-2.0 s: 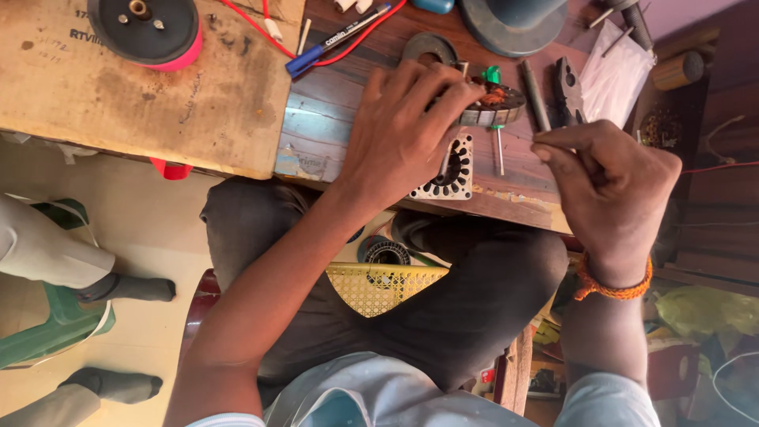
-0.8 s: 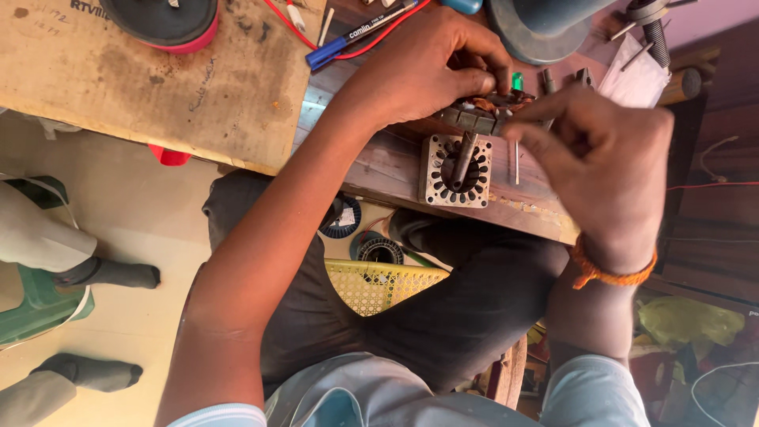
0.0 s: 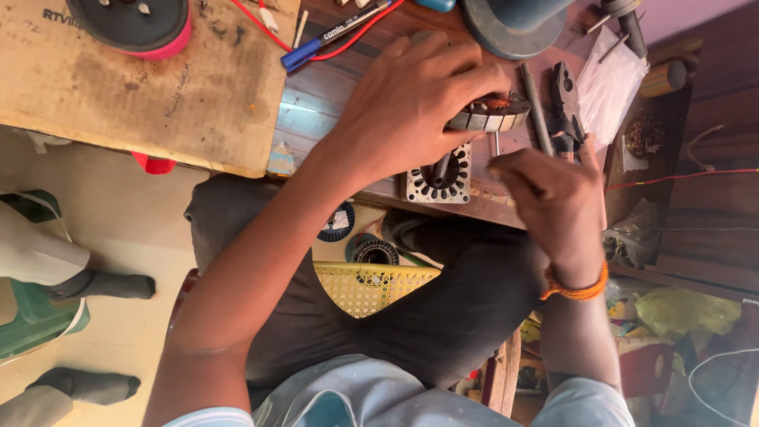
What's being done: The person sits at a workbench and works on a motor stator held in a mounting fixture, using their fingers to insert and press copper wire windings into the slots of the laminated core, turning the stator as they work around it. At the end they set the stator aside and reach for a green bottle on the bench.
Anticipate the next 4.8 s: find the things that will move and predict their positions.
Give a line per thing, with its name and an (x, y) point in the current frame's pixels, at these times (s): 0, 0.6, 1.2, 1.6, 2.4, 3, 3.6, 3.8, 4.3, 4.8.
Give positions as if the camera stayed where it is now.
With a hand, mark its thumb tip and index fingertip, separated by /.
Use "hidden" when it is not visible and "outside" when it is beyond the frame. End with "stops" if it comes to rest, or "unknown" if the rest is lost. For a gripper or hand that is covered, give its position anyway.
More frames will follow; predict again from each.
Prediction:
round motor stator with copper windings: (480, 111) (482, 117) (466, 113) (459, 115) (475, 116) (471, 120) (471, 118) (471, 119) (470, 117) (457, 117)
left hand: (479, 141)/(500, 89) (471, 142)/(473, 98) (467, 82)/(476, 73) (455, 99)/(474, 83) (457, 136)/(473, 85) (447, 139)/(461, 99) (451, 137)/(462, 96) (456, 142)/(468, 92) (471, 87)/(470, 68) (450, 97)/(468, 88)
right hand: (497, 167)/(496, 166) (536, 81)/(547, 96) (500, 48)/(513, 50) (449, 162)/(458, 153) (523, 158)/(526, 155) (511, 112)/(522, 113) (533, 91)/(548, 96) (527, 49)/(541, 58) (496, 38)/(508, 40) (445, 159)/(447, 152)

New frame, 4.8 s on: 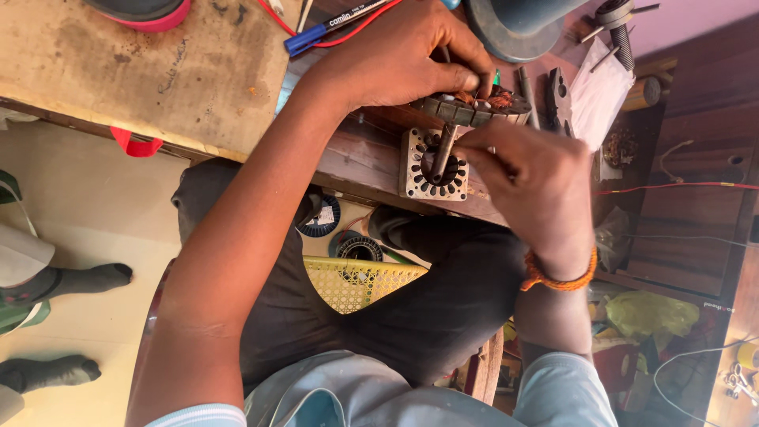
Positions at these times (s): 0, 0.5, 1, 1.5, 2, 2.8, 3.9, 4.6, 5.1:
left hand: (469, 87)/(487, 79) (465, 129)/(482, 84) (461, 127)/(483, 82) (501, 72)/(492, 33) (466, 86)/(486, 73) (472, 142)/(478, 85) (463, 133)/(477, 81) stops
right hand: (462, 148)/(465, 141) (497, 160)/(498, 156) (544, 96)/(553, 100) (507, 30)/(521, 32) (468, 135)/(482, 124) (467, 177)/(468, 170) (540, 109)/(548, 109) (529, 86)/(538, 88) (518, 81)/(525, 81)

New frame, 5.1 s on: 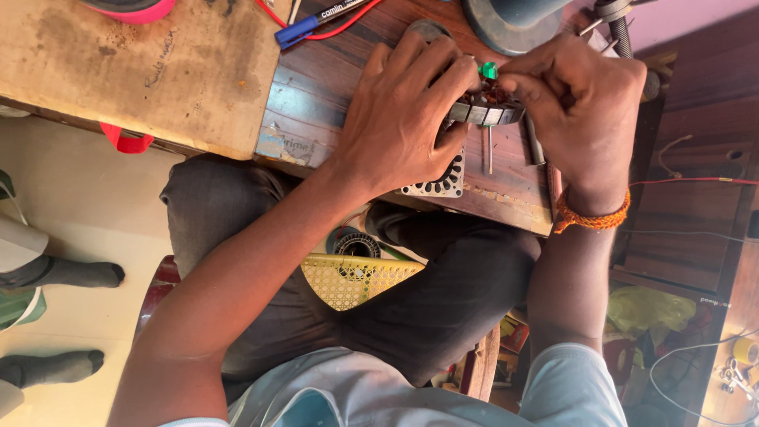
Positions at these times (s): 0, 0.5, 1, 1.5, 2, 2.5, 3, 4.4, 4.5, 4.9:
round motor stator with copper windings: (480, 104) (482, 103) (489, 107) (464, 99) (476, 102) (483, 101) stops
left hand: (462, 127)/(470, 73) (464, 123)/(466, 85) (504, 104)/(466, 68) (468, 76)/(488, 67) (483, 102)/(482, 73) (459, 122)/(473, 77) (458, 105)/(474, 88) (480, 104)/(478, 73) (483, 132)/(495, 75) (458, 117)/(478, 86)
right hand: (514, 74)/(521, 74) (505, 26)/(517, 27) (528, 20)/(542, 27) (487, 122)/(504, 108) (452, 161)/(455, 152) (521, 149)/(525, 139) (533, 62)/(542, 70) (449, 164)/(449, 155) (471, 164)/(470, 156) (538, 146)/(539, 142)

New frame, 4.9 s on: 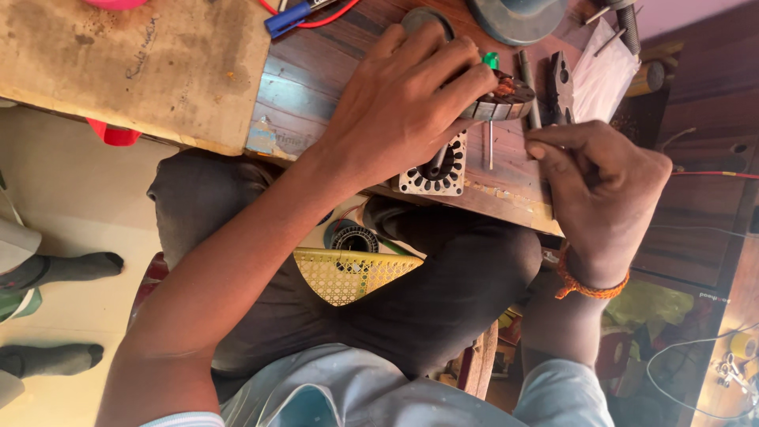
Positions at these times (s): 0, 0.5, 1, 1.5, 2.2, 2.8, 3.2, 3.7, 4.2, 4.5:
round motor stator with copper windings: (489, 97) (484, 96) (487, 95) (486, 99) (461, 96) (485, 99) (488, 98) (489, 97) (483, 95) (463, 97)
left hand: (456, 114)/(478, 82) (460, 113)/(478, 79) (457, 106)/(481, 78) (508, 75)/(487, 1) (466, 75)/(481, 61) (472, 134)/(480, 84) (488, 130)/(484, 77) (470, 118)/(482, 83) (509, 59)/(499, 30) (475, 72)/(492, 58)
right hand: (540, 145)/(541, 141) (526, 103)/(535, 98) (536, 97)/(547, 96) (522, 27)/(526, 36) (468, 130)/(479, 120) (521, 141)/(527, 140) (533, 135)/(541, 140) (527, 60)/(546, 71) (528, 25)/(537, 30) (502, 107)/(514, 101)

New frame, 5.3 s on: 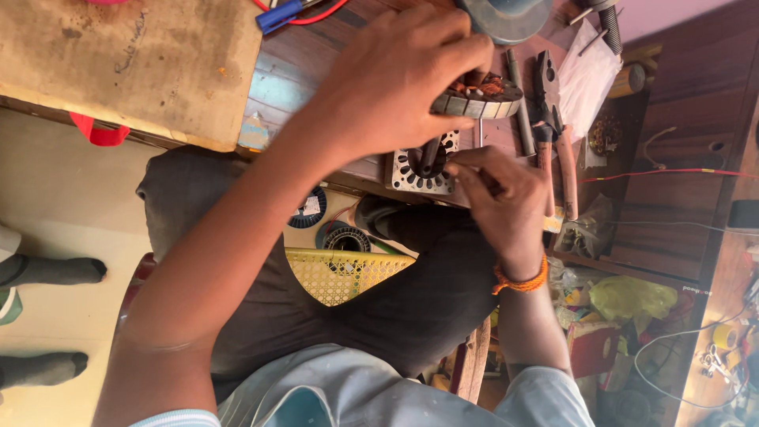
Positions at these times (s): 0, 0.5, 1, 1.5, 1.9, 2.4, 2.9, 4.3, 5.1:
round motor stator with copper windings: (474, 95) (482, 97) (478, 95) (478, 96) (477, 95) (473, 93) (456, 97) (466, 99) (461, 101)
left hand: (468, 124)/(472, 68) (449, 100)/(476, 74) (447, 102)/(466, 78) (451, 112)/(462, 72) (456, 114)/(468, 70) (488, 123)/(452, 82) (468, 68)/(477, 60) (449, 121)/(471, 76) (472, 75)/(480, 66)
right hand: (459, 165)/(457, 158) (524, 120)/(535, 124) (512, 55)/(519, 63) (511, 47)/(519, 56) (512, 71)/(525, 73) (505, 20)/(511, 20) (502, 70)/(511, 70) (517, 90)/(520, 94) (494, 84)/(504, 84)

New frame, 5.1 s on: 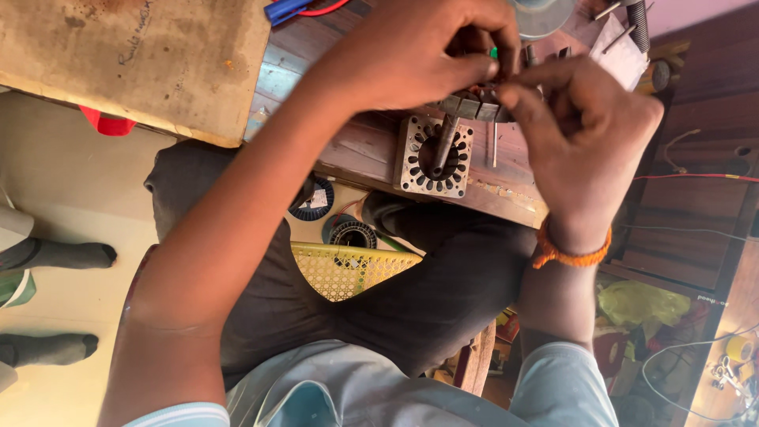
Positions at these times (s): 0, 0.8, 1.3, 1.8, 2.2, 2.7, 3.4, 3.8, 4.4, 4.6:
round motor stator with copper windings: (476, 101) (484, 100) (493, 100) (494, 100) (491, 98) (467, 98) (494, 99) stops
left hand: (489, 73)/(498, 65) (475, 140)/(473, 71) (466, 119)/(490, 76) (505, 126)/(484, 70) (500, 64)/(508, 50) (478, 82)/(496, 71) (481, 121)/(508, 61) (477, 122)/(500, 62) (525, 58)/(504, 9) (502, 68)/(498, 50)
right hand: (511, 84)/(523, 84) (468, 160)/(473, 159) (533, 113)/(538, 116) (539, 22)/(546, 20) (532, 54)/(540, 55) (486, 105)/(497, 107) (532, 136)/(534, 134) (546, 100)/(556, 106) (543, 35)/(546, 39) (537, 39)/(549, 43)

